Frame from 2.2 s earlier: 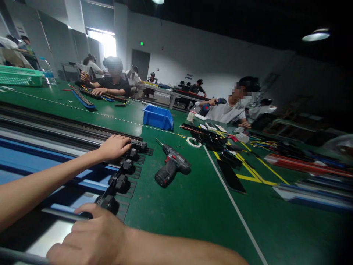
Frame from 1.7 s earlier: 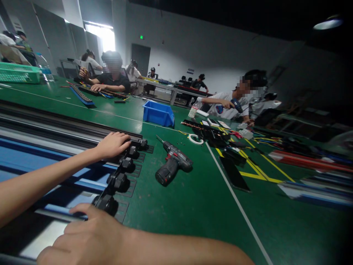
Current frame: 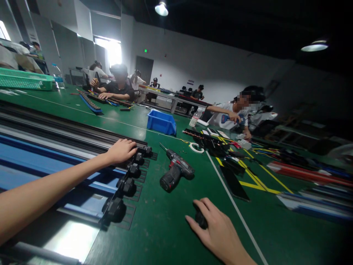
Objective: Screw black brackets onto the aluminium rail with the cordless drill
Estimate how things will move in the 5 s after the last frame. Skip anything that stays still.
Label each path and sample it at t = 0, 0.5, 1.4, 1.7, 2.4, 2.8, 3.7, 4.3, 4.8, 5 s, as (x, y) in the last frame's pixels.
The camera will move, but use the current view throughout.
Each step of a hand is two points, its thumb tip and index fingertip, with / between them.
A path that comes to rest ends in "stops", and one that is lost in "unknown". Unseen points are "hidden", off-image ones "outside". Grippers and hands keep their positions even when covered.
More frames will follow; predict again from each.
black plastic bracket with round nut: (201, 219) (207, 155) (206, 151) (227, 166) (259, 226) (252, 222) (208, 160) stops
right hand: (191, 217)/(193, 205) (201, 153)/(203, 153) (201, 148)/(205, 147) (220, 162)/(225, 159) (249, 226)/(258, 210) (242, 223)/(247, 207) (206, 161)/(209, 154) (199, 162)/(200, 156) (143, 155)/(153, 143) (139, 155)/(148, 142)

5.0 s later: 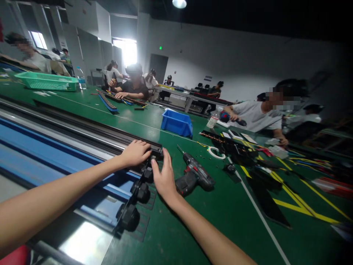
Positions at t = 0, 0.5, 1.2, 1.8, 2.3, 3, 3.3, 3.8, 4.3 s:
right hand: (154, 160)/(163, 147) (162, 157)/(169, 150) (161, 162)/(164, 150) (156, 165)/(157, 151) (156, 164)/(158, 151) (161, 164)/(162, 150) (162, 164)/(163, 149) (127, 213)/(118, 198) outside/(99, 253)

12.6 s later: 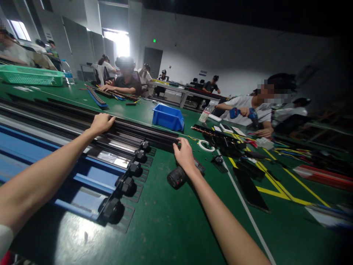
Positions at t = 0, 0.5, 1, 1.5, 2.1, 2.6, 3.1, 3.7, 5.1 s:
long black aluminium rail: (115, 124) (113, 125) (110, 125) (109, 124) (109, 123) (107, 123) (98, 119) stops
left hand: (116, 118)/(110, 123) (111, 118)/(107, 122) (110, 120)/(104, 123) (117, 121)/(111, 126) (115, 119)/(109, 125) (125, 127)/(118, 131) (115, 122)/(108, 126) (123, 126)/(117, 131) (120, 125)/(116, 127)
right hand: (175, 144)/(176, 139) (174, 146)/(173, 140) (174, 147)/(172, 146) stops

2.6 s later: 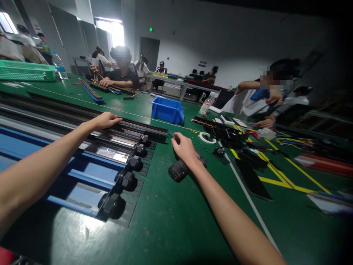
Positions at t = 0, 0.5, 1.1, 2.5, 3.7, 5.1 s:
long black aluminium rail: (104, 118) (94, 114) (92, 115) (92, 115) (82, 116) (82, 116)
row of blue and silver rails with black end brackets: (67, 152) (67, 152) (67, 152) (67, 152) (62, 151) (45, 167)
left hand: (123, 121)/(115, 126) (112, 116)/(105, 121) (121, 120)/(114, 126) (118, 119)/(114, 122) (117, 119)/(110, 123) (110, 124)/(106, 128)
right hand: (174, 139)/(172, 135) (174, 140)/(172, 135) (174, 140)/(171, 136) (175, 139)/(172, 136) (84, 223)/(90, 187) outside/(62, 221)

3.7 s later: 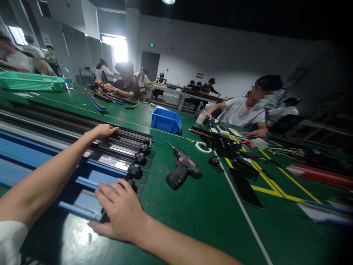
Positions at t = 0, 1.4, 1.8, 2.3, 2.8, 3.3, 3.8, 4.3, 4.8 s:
row of blue and silver rails with black end brackets: (69, 159) (53, 174) stops
left hand: (119, 129)/(113, 132) (113, 134)/(109, 137) (113, 134)/(109, 136) (112, 134)/(108, 138) (134, 150)/(127, 154) (135, 155)/(133, 157) (135, 155)/(131, 158) stops
right hand: (90, 226)/(96, 193) outside/(73, 223) outside/(73, 225) (100, 219)/(103, 191) (145, 167)/(142, 162) (145, 167)/(138, 163) stops

